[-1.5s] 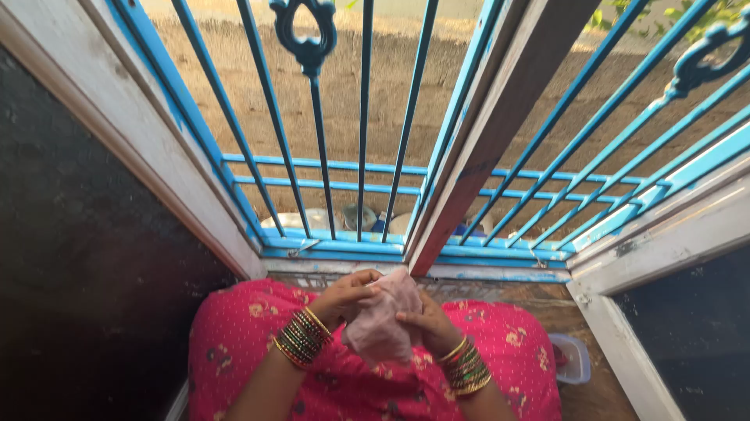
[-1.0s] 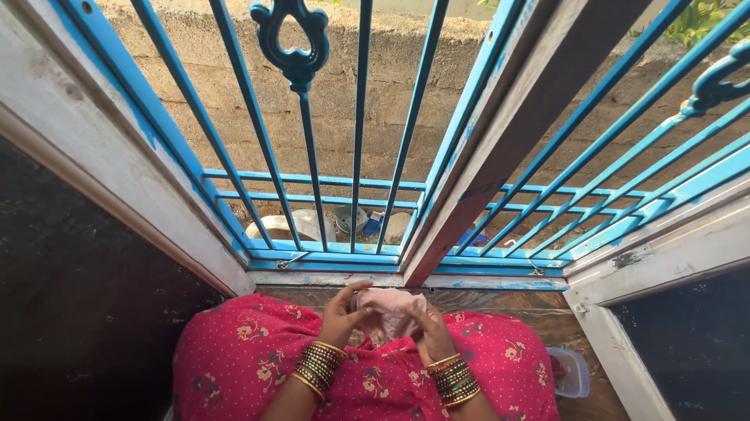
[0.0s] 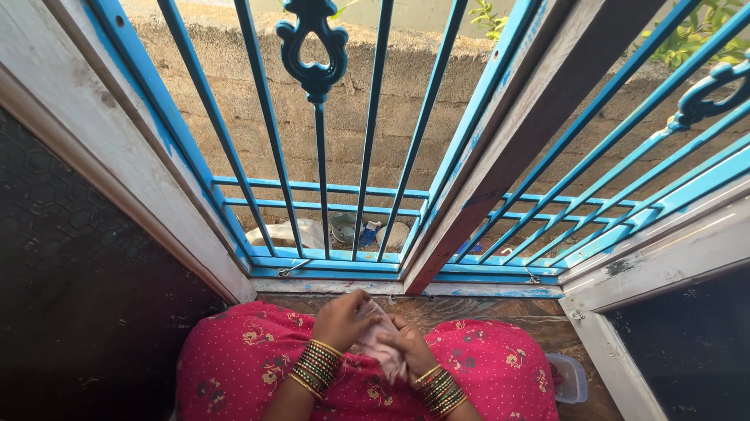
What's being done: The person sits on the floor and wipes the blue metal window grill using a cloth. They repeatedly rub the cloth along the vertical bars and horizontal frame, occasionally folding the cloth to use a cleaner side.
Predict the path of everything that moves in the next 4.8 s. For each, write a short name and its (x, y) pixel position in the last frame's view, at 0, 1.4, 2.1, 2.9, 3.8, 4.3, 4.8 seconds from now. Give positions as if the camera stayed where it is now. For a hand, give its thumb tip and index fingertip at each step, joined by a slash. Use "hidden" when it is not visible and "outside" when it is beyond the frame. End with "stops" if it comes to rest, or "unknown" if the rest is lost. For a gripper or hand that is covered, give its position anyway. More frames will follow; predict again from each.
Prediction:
light pink cloth: (381, 339) (392, 257) (378, 282) (368, 252) (371, 251) (371, 249) (373, 298)
left hand: (378, 315)/(368, 299) (334, 238)/(333, 236) (333, 242)/(331, 241) (334, 239)/(332, 240) (336, 238)/(334, 240) (339, 244)/(337, 243) (362, 294)/(351, 276)
right hand: (382, 337)/(377, 321) (395, 278)/(393, 257) (387, 290)/(384, 277) (366, 260)/(366, 252) (368, 268)/(369, 249) (369, 265)/(370, 246) (372, 297)/(363, 284)

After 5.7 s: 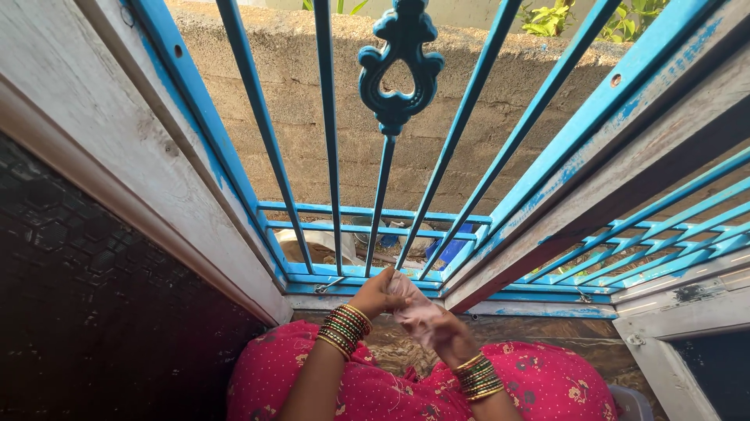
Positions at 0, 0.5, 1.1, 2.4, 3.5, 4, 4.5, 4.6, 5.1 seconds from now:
light pink cloth: (415, 311) (402, 328) (384, 251) (382, 264) stops
left hand: (410, 301)/(399, 272) (388, 316)/(388, 293) (356, 253)/(355, 258) (363, 258)/(339, 239) (366, 256)/(343, 241) stops
right hand: (437, 319)/(415, 302) (404, 330)/(393, 308) (393, 283)/(391, 264) (376, 283)/(376, 262) (374, 273)/(370, 261) (376, 278)/(371, 263) (378, 277)/(376, 264) (379, 276)/(376, 262) (381, 286)/(375, 268)

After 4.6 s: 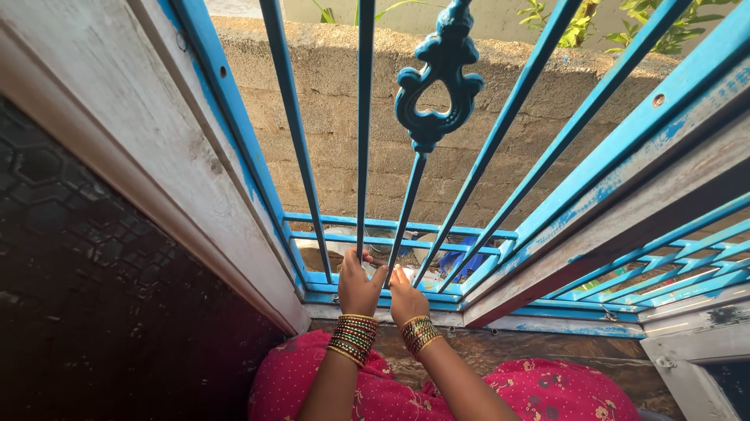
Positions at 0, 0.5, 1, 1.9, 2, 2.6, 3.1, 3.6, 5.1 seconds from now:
light pink cloth: (404, 274) (402, 278) (404, 278) (367, 276) (375, 274) (364, 267) (375, 262) (375, 270) (376, 285)
left hand: (386, 267)/(364, 256) (385, 265)/(364, 257) (386, 265)/(366, 259) (349, 251)/(353, 247) (347, 251)/(352, 247) (349, 250)/(354, 249) (349, 250)/(353, 250) (351, 250)/(355, 251) (348, 279)/(317, 237)
right hand: (395, 287)/(392, 273) (397, 297)/(392, 278) (398, 302)/(394, 280) (370, 293)/(369, 269) (371, 295)/(368, 271) (370, 282)/(370, 263) (366, 276)/(367, 255) (367, 300)/(367, 272) (380, 310)/(367, 283)

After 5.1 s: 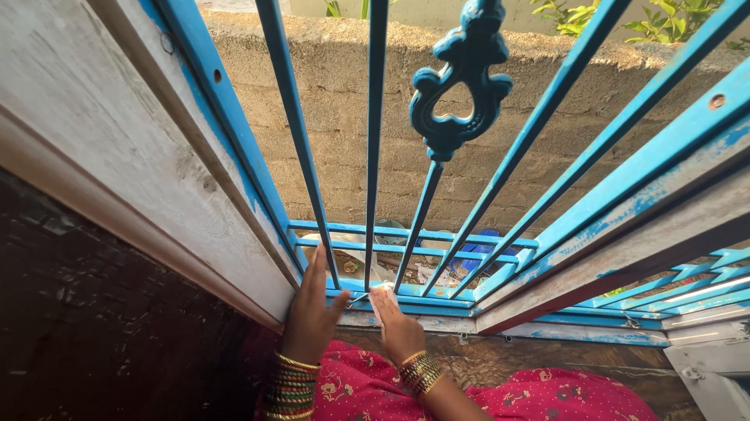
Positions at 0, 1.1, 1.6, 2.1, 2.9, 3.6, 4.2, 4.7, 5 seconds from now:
light pink cloth: (382, 292) (346, 276) (348, 271) (346, 272) (318, 268) (318, 283) (320, 277) (324, 270) (363, 334)
left hand: (351, 291)/(320, 246) (412, 297)/(377, 248) (417, 295)/(379, 248) (416, 296)/(379, 249) (417, 297)/(390, 258) (417, 294)/(388, 258) (416, 295)/(389, 261) (406, 290)/(385, 257) (391, 284)/(378, 261)
right hand: (386, 318)/(373, 290) (351, 313)/(353, 285) (354, 299)/(355, 274) (359, 304)/(356, 281) (322, 295)/(310, 275) (328, 307)/(316, 283) (326, 302)/(317, 276) (326, 290)/(319, 272) (369, 318)/(363, 301)

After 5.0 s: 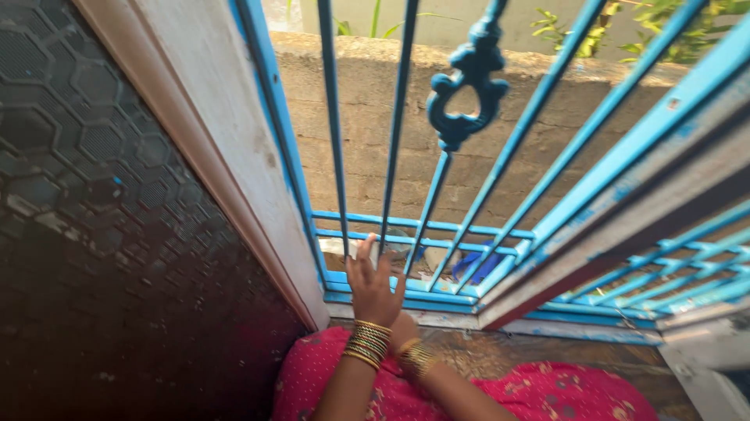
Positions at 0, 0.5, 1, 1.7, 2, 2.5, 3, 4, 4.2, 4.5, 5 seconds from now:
light pink cloth: (372, 325) outside outside stops
maroon cloth: hidden hidden outside outside outside outside outside (698, 420) (700, 416) (703, 407) (477, 336)
left hand: (402, 273)/(390, 251) (408, 293)/(404, 261) (455, 339)/(457, 324) (682, 407)/(690, 409) (676, 393)/(696, 402) (683, 395)/(695, 405) (685, 395)/(699, 404) (672, 392)/(690, 406) (687, 403)/(705, 412) outside (474, 343)/(471, 331)
right hand: (378, 311)/(373, 295) outside outside outside/(613, 420) outside outside outside (669, 420)/outside outside (693, 414)/(700, 388) (475, 340)/(477, 327)

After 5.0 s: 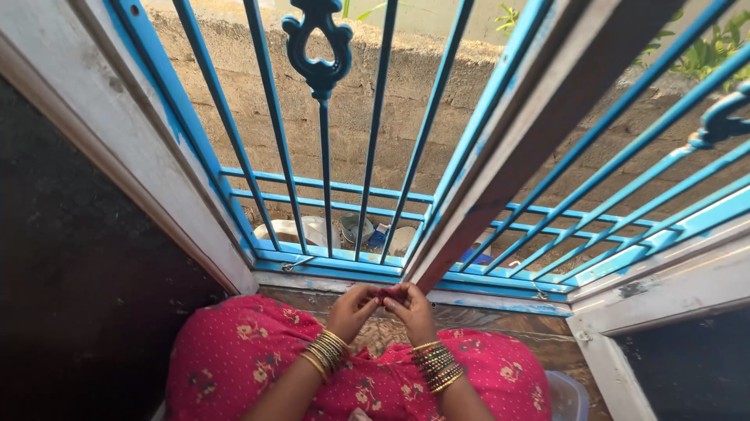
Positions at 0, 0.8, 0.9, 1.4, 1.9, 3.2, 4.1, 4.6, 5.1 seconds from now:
maroon cloth: (388, 296) (412, 293) (403, 297) (387, 301) (383, 302) (392, 296) (398, 306) (384, 303) (396, 301)
left hand: (380, 300)/(380, 290) (384, 291)/(390, 297) (386, 289)/(392, 294) (376, 280)/(381, 286) (385, 278)/(390, 281) (378, 302)/(381, 274) (362, 301)/(377, 294) (361, 290)/(372, 284) (366, 298)/(366, 289)
right hand: (388, 300)/(392, 289) (421, 287)/(419, 274) (410, 291)/(405, 279) (401, 300)/(395, 292) (395, 300)/(385, 295) (419, 308)/(425, 292) (435, 306)/(432, 294) (427, 313)/(413, 311) (424, 308)/(430, 289)

